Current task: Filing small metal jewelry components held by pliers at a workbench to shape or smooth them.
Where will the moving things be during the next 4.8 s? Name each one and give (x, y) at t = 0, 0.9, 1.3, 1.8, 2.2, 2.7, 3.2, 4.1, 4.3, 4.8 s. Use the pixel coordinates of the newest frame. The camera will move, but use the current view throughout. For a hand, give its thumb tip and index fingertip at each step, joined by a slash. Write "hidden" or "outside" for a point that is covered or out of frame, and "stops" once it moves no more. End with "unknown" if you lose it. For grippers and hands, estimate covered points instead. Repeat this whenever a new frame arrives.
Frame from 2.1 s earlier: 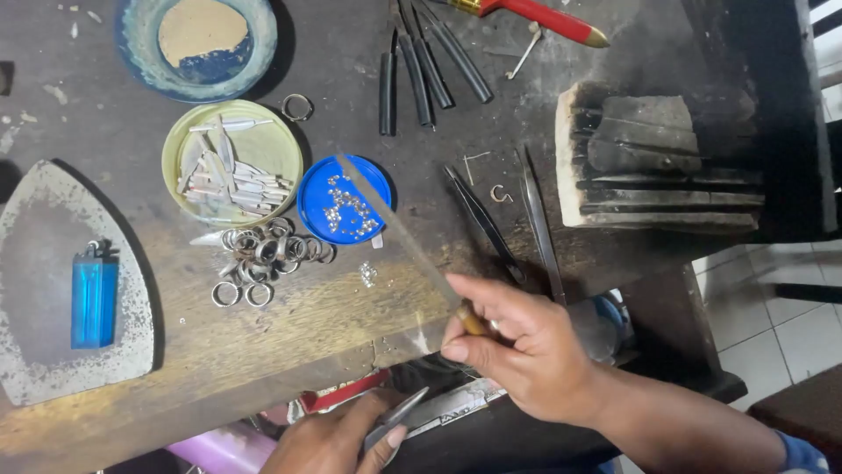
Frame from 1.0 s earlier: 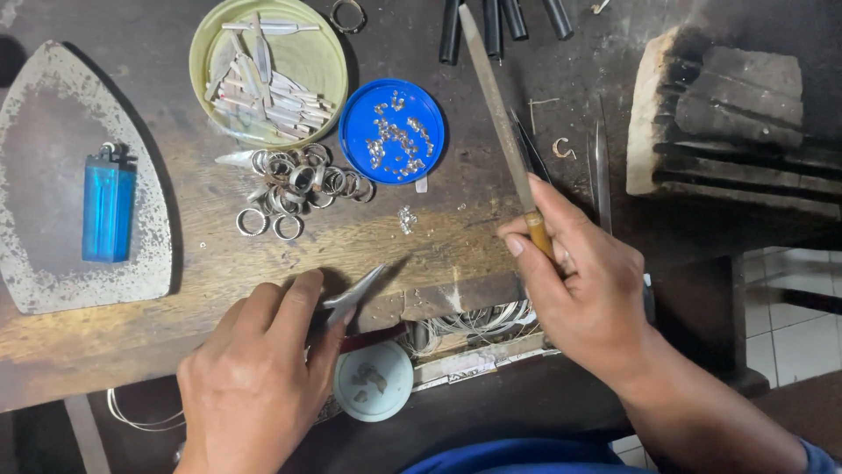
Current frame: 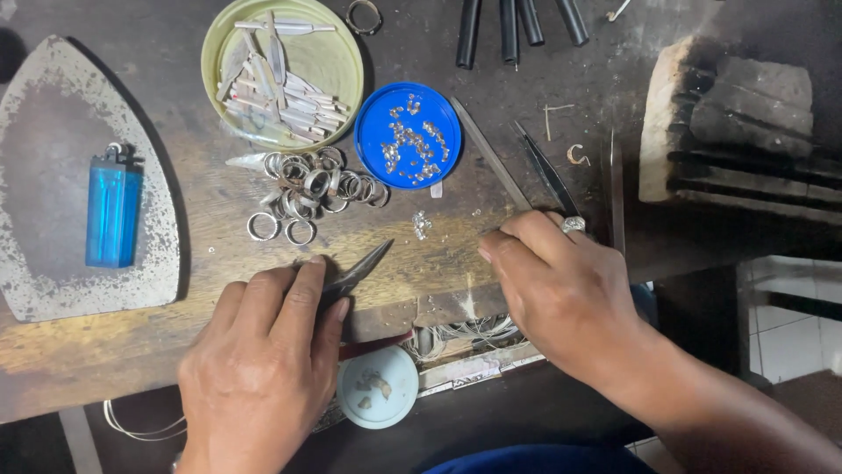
dark needle-nose pliers: (335, 288) (338, 286) (339, 285) (341, 284) (339, 287) (338, 288) (339, 287) (340, 288) (340, 287) (320, 303)
left hand: (333, 294)/(316, 258) (332, 289)/(317, 258) (333, 283)/(317, 258) (335, 286)/(321, 258) (332, 289)/(320, 259) (327, 290)/(319, 260) (329, 288)/(320, 262) (331, 293)/(320, 260) (332, 287)/(320, 259) (321, 309)/(304, 268)
right hand: (497, 247)/(486, 242) (489, 246)/(492, 240) (493, 239)/(486, 222) (481, 247)/(486, 224) (455, 236)/(449, 216) (453, 237)/(446, 212) (487, 242)/(456, 240) (456, 224)/(462, 234) (441, 228)/(477, 240) (472, 280)/(476, 289)

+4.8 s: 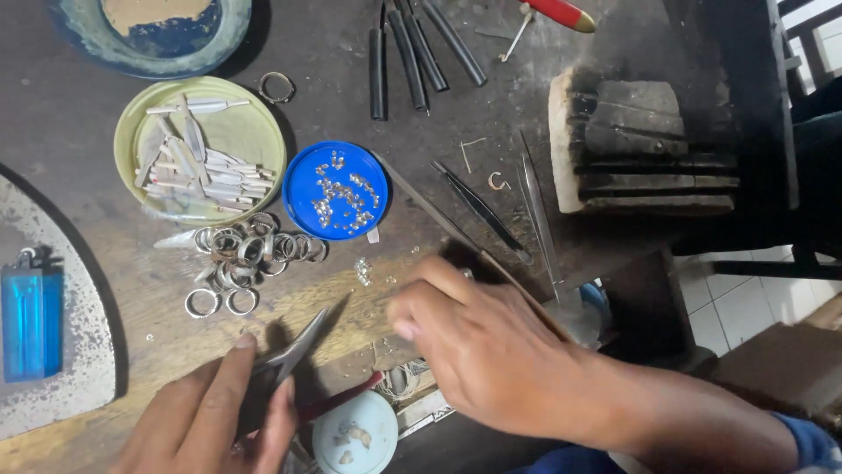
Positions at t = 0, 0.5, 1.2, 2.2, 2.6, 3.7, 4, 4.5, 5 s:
dark needle-nose pliers: (274, 371) (335, 413) (302, 389) (301, 386) (345, 421) (363, 445) (351, 441) (358, 445) (327, 395)
small gold C-shaped hoop: (497, 180) (497, 180) (497, 180) (448, 317) (420, 394) (408, 389) (413, 385) (414, 387) (410, 378)
left hand: (276, 377)/(251, 340) (404, 424)/(378, 413) (327, 382)/(318, 363) (333, 375)/(319, 353) (405, 421)/(377, 401) (398, 419)/(375, 411) (411, 424)/(376, 410) (412, 424)/(378, 410) (395, 413)/(369, 391)
right hand: (414, 323)/(419, 331) (478, 381)/(476, 391) (389, 267)/(394, 270) (520, 181)/(497, 174) (413, 412)/(418, 390) (418, 398)/(402, 380) (423, 385)/(411, 374) (415, 390)/(403, 381) (421, 383)/(413, 371)

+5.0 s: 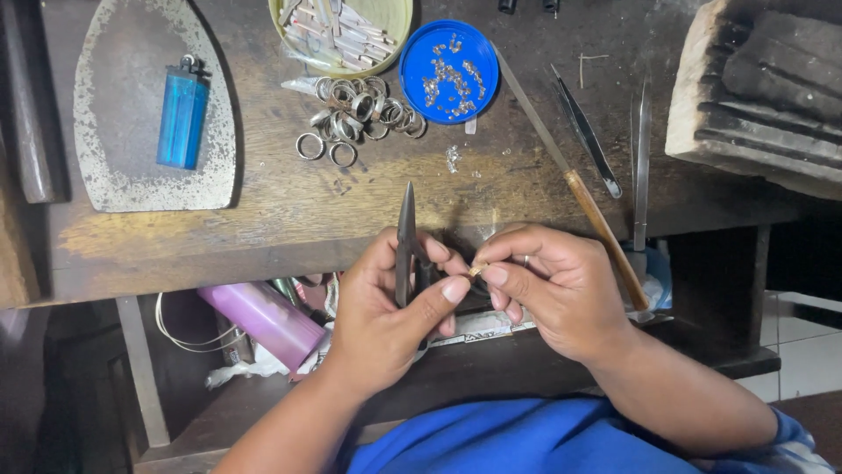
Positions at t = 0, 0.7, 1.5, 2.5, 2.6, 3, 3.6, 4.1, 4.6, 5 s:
dark needle-nose pliers: (405, 253) (403, 254) (407, 256) (416, 277) (418, 281) (410, 274) (398, 258) (397, 251) (401, 254) (397, 261)
left hand: (462, 284)/(442, 261) (462, 284)/(440, 261) (461, 277)/(439, 264) (467, 275)/(439, 258) (469, 276)/(438, 259) (460, 273)/(434, 254) (456, 263)/(428, 250) (456, 267)/(431, 251) (467, 270)/(434, 256) (457, 264)/(431, 254)
right hand: (486, 273)/(481, 262) (489, 276)/(477, 257) (482, 274)/(463, 264) (486, 262)/(462, 254) (486, 262)/(461, 256) (486, 266)/(461, 249) (479, 269)/(465, 250) (472, 275)/(470, 240) (472, 261)/(482, 252) (475, 266)/(479, 251)

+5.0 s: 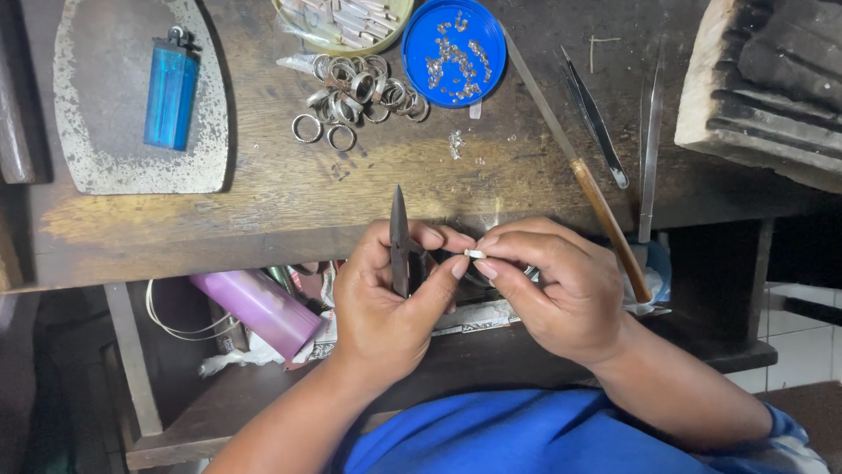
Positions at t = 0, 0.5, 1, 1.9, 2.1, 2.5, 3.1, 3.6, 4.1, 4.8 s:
dark needle-nose pliers: (400, 254) (403, 262) (407, 264) (386, 238) (388, 235) (392, 237) (392, 241) (405, 254) (460, 255) (420, 241)
small gold C-shaped hoop: (474, 254) (482, 257) (483, 260) (563, 164) (533, 69) (521, 72) (503, 72) stops
left hand: (463, 258)/(435, 248) (469, 272)/(439, 253) (475, 272)/(442, 253) (428, 240)/(419, 237) (429, 235)/(420, 235) (432, 234)/(425, 234) (431, 234)/(425, 241) (430, 271)/(462, 269) (488, 280)/(505, 248) (447, 255)/(467, 236)
right hand: (481, 260)/(485, 245) (492, 261)/(482, 257) (493, 251)/(479, 255) (584, 151)/(570, 156) (555, 45)/(534, 56) (545, 49)/(543, 84) (558, 31)/(565, 81) (510, 328)/(506, 347) (586, 196)/(570, 177) (523, 168)/(478, 143)

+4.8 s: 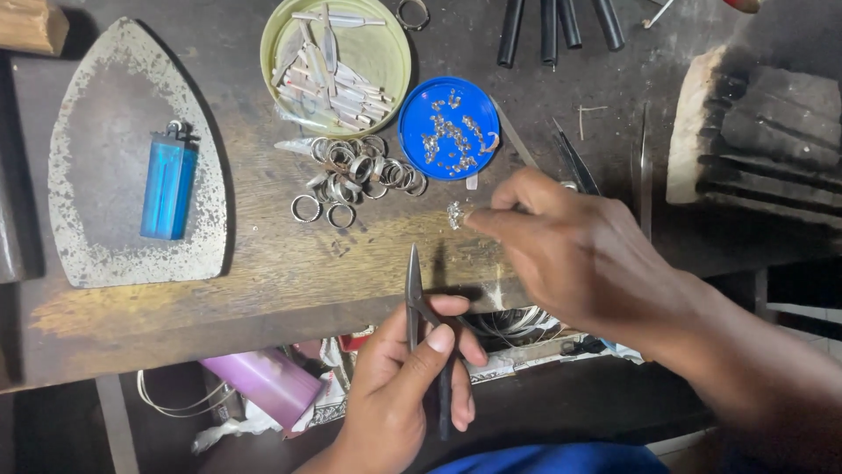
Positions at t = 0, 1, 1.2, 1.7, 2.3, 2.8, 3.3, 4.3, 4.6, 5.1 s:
dark needle-nose pliers: (417, 315) (407, 310) (407, 308) (407, 307) (440, 327) (432, 329) (412, 317) (436, 330) (486, 376) (494, 377)
tiny metal jewelry piece: hidden hidden hidden hidden (504, 304) (521, 343) (491, 346) (527, 336) (543, 328) (544, 324)
left hand: (445, 330)/(465, 306) (435, 329)/(454, 302) (435, 330)/(454, 301) (435, 329)/(454, 302) (472, 349)/(488, 329) (487, 354)/(486, 346) (486, 350)/(460, 320) (474, 350)/(481, 331) (514, 395)/(513, 391) (519, 407)/(525, 406)
right hand: (517, 237)/(471, 214) (539, 198)/(492, 190) (525, 201)/(492, 193) (485, 191)/(506, 220) (514, 300)/(509, 309) (548, 348)/(528, 337) (514, 358)/(497, 344) (539, 339)/(528, 333) (558, 322)/(541, 326) (554, 324)/(540, 322)

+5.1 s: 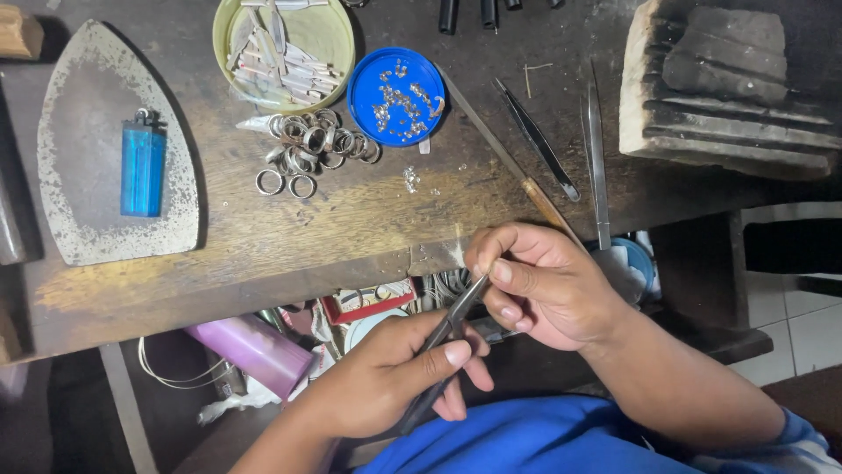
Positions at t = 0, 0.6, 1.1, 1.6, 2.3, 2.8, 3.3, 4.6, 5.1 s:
dark needle-nose pliers: (446, 327) (449, 329) (443, 317) (441, 311) (439, 308) (440, 314) stops
left hand: (465, 349)/(479, 352) (467, 350)/(482, 365) (459, 327)/(461, 298) (449, 320)/(444, 293) (448, 316)/(437, 279) (448, 322)/(429, 324) (458, 331)/(441, 330) stops
right hand: (493, 270)/(483, 271) (495, 276)/(485, 276) (492, 264)/(488, 272) (490, 262)/(486, 272) (487, 262)/(484, 270) (497, 264)/(482, 261) (488, 291)/(483, 281) stops

